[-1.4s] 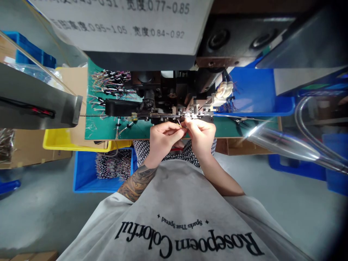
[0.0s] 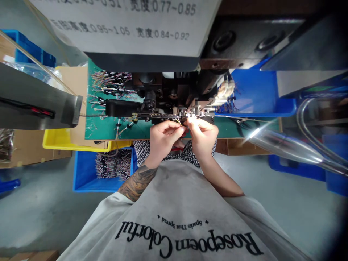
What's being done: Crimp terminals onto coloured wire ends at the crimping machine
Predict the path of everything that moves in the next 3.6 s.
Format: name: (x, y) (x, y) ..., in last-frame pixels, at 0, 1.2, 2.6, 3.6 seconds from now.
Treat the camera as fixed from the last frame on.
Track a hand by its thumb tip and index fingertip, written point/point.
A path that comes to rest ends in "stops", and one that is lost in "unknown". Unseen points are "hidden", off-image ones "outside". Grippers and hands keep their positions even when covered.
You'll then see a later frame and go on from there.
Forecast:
coloured wire harness with black sleeve: (184, 127) (185, 127) (186, 127) (180, 146)
left hand: (186, 127)/(182, 130) (187, 129)/(183, 131) (189, 130)/(184, 132) (174, 139)/(171, 140)
right hand: (189, 119)/(185, 128) (188, 118)/(185, 129) (188, 120)/(184, 129) (188, 156)/(184, 155)

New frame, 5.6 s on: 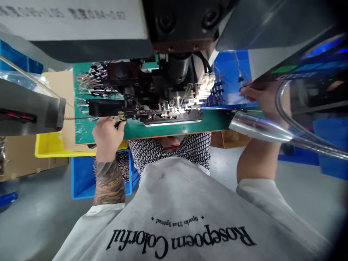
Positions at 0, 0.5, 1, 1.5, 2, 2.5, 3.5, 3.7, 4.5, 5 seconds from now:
coloured wire harness with black sleeve: (240, 80) (223, 88) hidden hidden hidden hidden hidden hidden hidden hidden
coloured wire harness with black sleeve: (116, 123) (121, 137) (169, 137) (175, 137) (169, 122) (168, 121) (169, 122) (168, 121) (166, 121) (169, 123)
left hand: (124, 123)/(119, 125) (128, 136)/(126, 137) (169, 140)/(173, 138) (179, 139)/(180, 141) (176, 125)/(174, 126) (173, 123)/(170, 125) (174, 123)/(170, 126) (173, 122)/(172, 124) (172, 123)/(171, 125) (176, 126)/(171, 127)
right hand: (240, 89)/(241, 86) (225, 92)/(227, 89) (205, 117)/(203, 119) (174, 121)/(175, 124) (174, 118)/(170, 120) (174, 113)/(173, 125) (175, 113)/(172, 121) (173, 116)/(170, 124) (171, 118)/(168, 121) (176, 117)/(174, 125)

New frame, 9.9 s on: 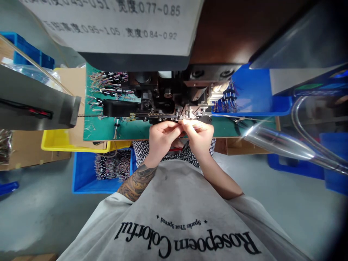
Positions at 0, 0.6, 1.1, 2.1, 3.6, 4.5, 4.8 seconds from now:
coloured wire harness with black sleeve: (116, 127) (116, 127) (116, 127) (116, 127) (145, 146) (187, 145) (184, 141)
left hand: (183, 126)/(181, 128) (188, 129)/(183, 131) (182, 133)/(180, 130) (140, 128)/(141, 126) (150, 149)/(148, 141) (186, 151)/(183, 146) (183, 145)/(180, 147)
right hand: (184, 120)/(181, 130) (187, 118)/(183, 126) (186, 128)/(183, 128) unknown

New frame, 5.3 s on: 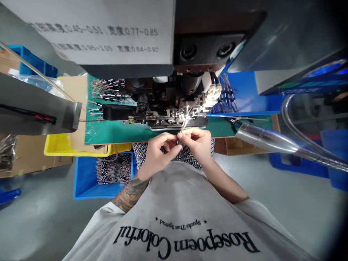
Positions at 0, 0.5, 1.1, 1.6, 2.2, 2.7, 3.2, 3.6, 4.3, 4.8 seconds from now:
coloured wire harness with black sleeve: (179, 139) (180, 141) (178, 142) (180, 142) (180, 144) (179, 139) (176, 141) (175, 145) (177, 141) (178, 133)
left hand: (182, 145)/(180, 143) (181, 146)/(182, 144) (181, 146)/(180, 145) (181, 146)/(180, 144) (182, 148)/(182, 146) (184, 138)/(183, 138) (177, 134)/(175, 135) (178, 129)/(175, 132) (179, 133)/(178, 134) (185, 137)/(180, 136)
right hand: (177, 134)/(180, 138) (178, 130)/(182, 135) (184, 125)/(180, 127) (176, 134)/(180, 138) (180, 127)/(182, 131) (178, 129)/(178, 129) (174, 152)/(175, 154) (172, 156)/(175, 161) (177, 149)/(178, 152) (181, 129)/(178, 134)

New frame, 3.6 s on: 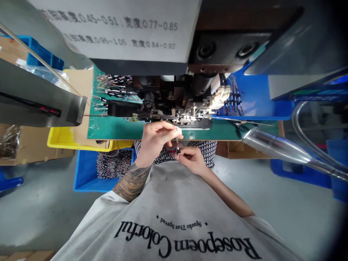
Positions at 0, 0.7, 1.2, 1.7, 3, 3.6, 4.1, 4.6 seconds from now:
coloured wire harness with black sleeve: (177, 146) (180, 141) (182, 134) (182, 129) stops
left hand: (181, 129)/(178, 132) (183, 133)/(181, 135) (188, 138)/(183, 136) (187, 131)/(181, 132) (183, 130)/(180, 132) (183, 130)/(180, 132) (184, 131)/(182, 132) (186, 131)/(182, 132)
right hand: (174, 157)/(176, 161) (180, 149)/(179, 152) (184, 129)/(181, 134) (185, 123)/(184, 132) (184, 121)/(183, 132) (184, 121)/(185, 134) (183, 126)/(178, 129) (187, 123)/(184, 132)

